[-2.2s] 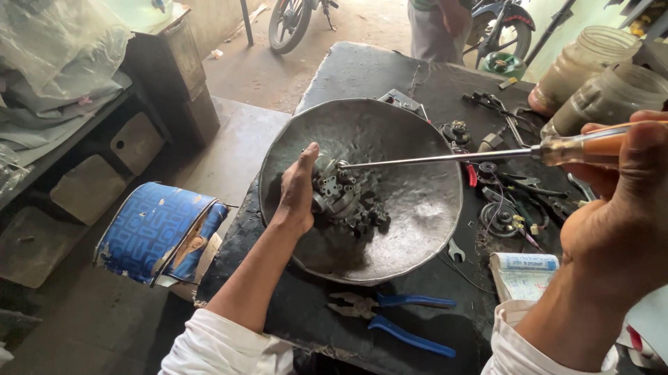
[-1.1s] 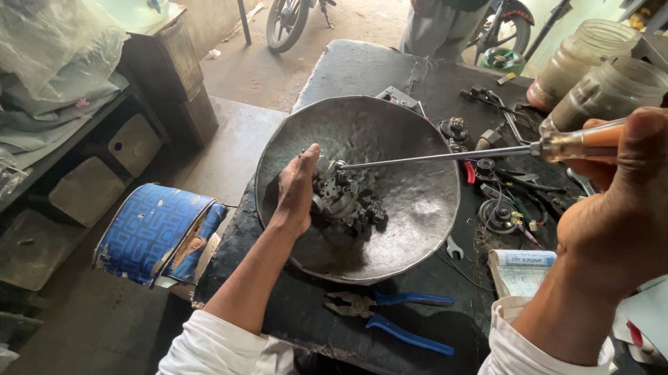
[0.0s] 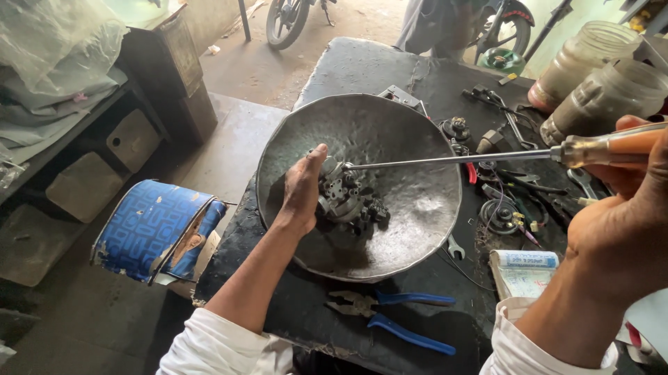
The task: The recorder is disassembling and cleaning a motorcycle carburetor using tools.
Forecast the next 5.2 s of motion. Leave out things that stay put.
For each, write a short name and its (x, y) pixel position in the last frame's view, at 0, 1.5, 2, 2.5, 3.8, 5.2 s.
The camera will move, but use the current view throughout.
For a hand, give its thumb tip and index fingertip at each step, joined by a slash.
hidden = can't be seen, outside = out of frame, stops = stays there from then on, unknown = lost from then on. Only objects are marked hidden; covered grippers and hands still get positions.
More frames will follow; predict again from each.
long screwdriver with orange handle: (524, 155) (519, 164) (522, 167) (522, 169) (519, 157) (509, 167)
right hand: (657, 163)/(640, 144) (658, 183)/(629, 157) (665, 171)/(634, 149) (664, 191)/(638, 151) (665, 177)/(633, 156) outside/(643, 166)

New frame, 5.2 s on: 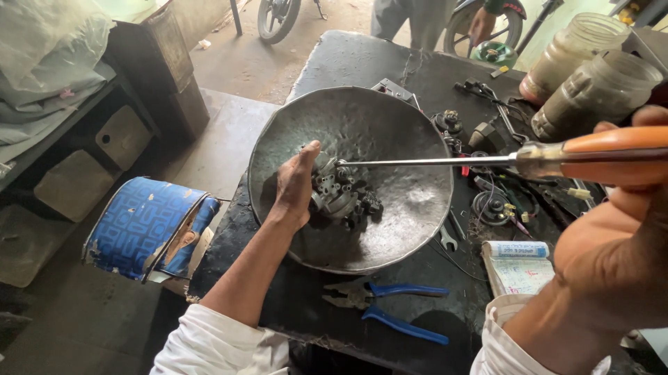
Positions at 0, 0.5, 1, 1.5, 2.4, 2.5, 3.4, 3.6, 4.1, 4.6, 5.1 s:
long screwdriver with orange handle: (501, 160) (500, 162) (499, 163) (499, 164) (509, 138) (518, 138) (505, 134) (507, 134) (507, 127) (491, 121) (500, 140)

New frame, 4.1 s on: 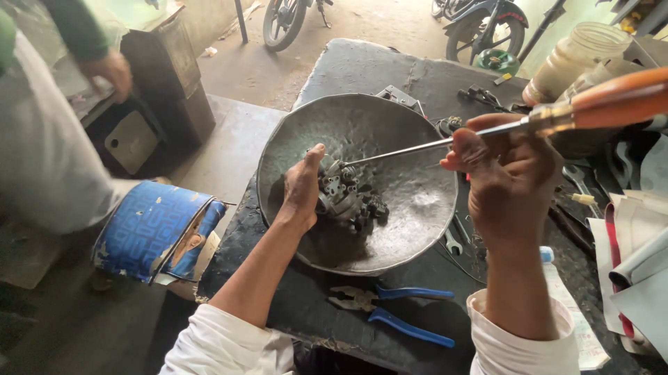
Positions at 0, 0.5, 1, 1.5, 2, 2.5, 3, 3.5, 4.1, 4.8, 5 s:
long screwdriver with orange handle: (509, 127) (495, 121) (503, 139) (505, 136) (501, 136) (498, 135) (495, 140) (497, 141) (570, 149) (378, 175) (372, 176)
grey metal carburetor: (337, 192) (337, 192) (337, 191) (336, 191) (336, 191) (336, 192) (335, 191) (336, 190) (338, 188) (350, 199) (350, 199)
left hand: (320, 149)/(323, 154) (319, 149)/(318, 155) (318, 148)/(320, 158) (317, 147)/(315, 156) (315, 146)/(320, 158) (315, 148)/(325, 163) (313, 146)/(322, 162) (314, 147)/(317, 158) (312, 143)/(322, 154) (323, 150)/(346, 163) (328, 152)/(347, 165)
right hand: (461, 130)/(467, 127) (457, 126)/(464, 99) (463, 120)/(461, 105) (459, 131)/(455, 118) (454, 133)/(456, 126) (449, 135)/(452, 132) (449, 139)/(446, 136) (451, 137)/(456, 124) (526, 130)/(517, 111) (368, 177)/(367, 168) (361, 178)/(364, 170)

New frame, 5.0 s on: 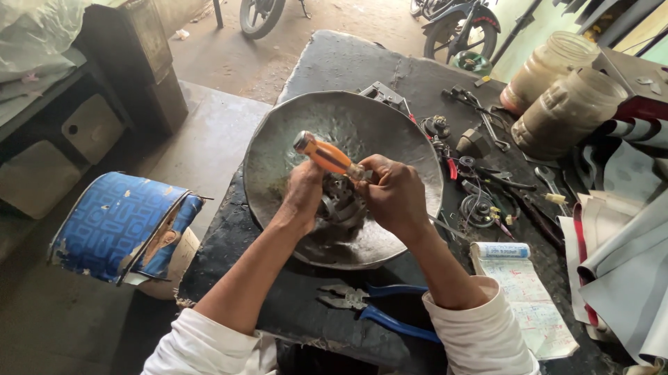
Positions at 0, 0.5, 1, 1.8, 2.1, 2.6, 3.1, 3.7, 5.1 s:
long screwdriver with orange handle: (365, 175) (362, 181) (366, 188) (376, 174) (388, 163) (404, 151) (438, 135) (591, 151) (580, 167)
grey metal carburetor: (339, 198) (338, 200) (341, 205) (341, 200) (339, 195) (338, 195) (339, 193) (296, 164) (328, 175)
small carburetor screw: hidden hidden hidden hidden (364, 169) (385, 162) hidden hidden hidden
left hand: (319, 149)/(337, 163) (328, 151)/(337, 167) (330, 153)/(327, 173) (320, 151)/(335, 155) (323, 148)/(335, 155) (322, 146)/(328, 156) (320, 144)/(335, 155) (264, 126)/(280, 131) (303, 133)/(317, 143)
right hand: (355, 177)/(357, 169) (355, 181)/(356, 173) (355, 182)/(360, 176) (364, 175)/(371, 172) (373, 169)/(375, 173) (390, 159)/(395, 167) (424, 141)/(428, 151) (613, 118)/(572, 125) (614, 119)/(581, 114)

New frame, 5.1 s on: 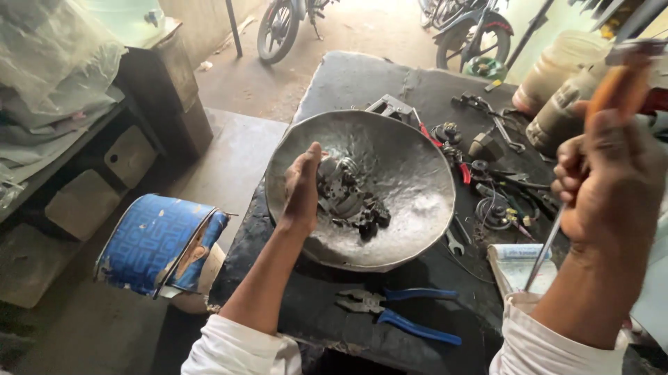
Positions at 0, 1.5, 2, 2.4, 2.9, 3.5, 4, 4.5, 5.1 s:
long screwdriver with orange handle: (584, 167) (438, 184) (445, 162) (491, 128) (473, 136) (473, 136) (472, 136) (448, 139) (465, 132)
grey metal carburetor: (338, 186) (345, 209) (335, 197) (323, 193) (321, 193) (323, 192) (323, 194) (336, 198) (335, 189)
left hand: (312, 148)/(327, 157) (322, 160)/(358, 151) (302, 151)/(342, 141) (289, 150)/(332, 139) (285, 150)/(333, 139) (288, 149)/(330, 139) (287, 149)/(334, 140) (304, 152)/(342, 147) (306, 153)/(328, 148)
right hand: (613, 117)/(580, 114) (391, 188)/(395, 172) (467, 149)/(464, 150) outside (604, 106)/(595, 100) (611, 109)/(605, 104) (606, 108)/(602, 103) (516, 113)/(499, 115) (445, 139)/(449, 125)

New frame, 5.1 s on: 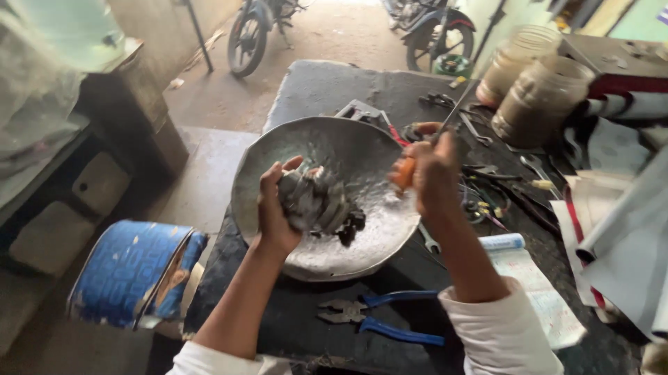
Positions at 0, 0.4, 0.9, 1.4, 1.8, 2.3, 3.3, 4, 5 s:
long screwdriver with orange handle: (436, 135) (368, 155) (367, 139) (386, 146) (406, 267) (404, 291) (403, 291) (406, 298) (394, 305)
grey metal carburetor: (312, 201) (326, 184) (325, 175) (301, 184) (309, 186) (314, 188) (318, 191) (319, 193) (324, 193)
left hand: (280, 168)/(303, 160) (280, 165)/(303, 158) (290, 162)/(308, 166) (272, 161)/(297, 160) (281, 163)/(293, 162) (289, 166)/(295, 162) (299, 171)/(299, 163) (301, 172)/(301, 162) (318, 178)/(308, 155)
right hand: (418, 144)/(421, 129) (349, 172)/(353, 178) (337, 188)/(354, 172) (379, 197)/(381, 171) (445, 342)/(442, 300) (453, 359)/(446, 330) (451, 363)/(440, 335) (457, 367)/(433, 343) (438, 373)/(415, 359)

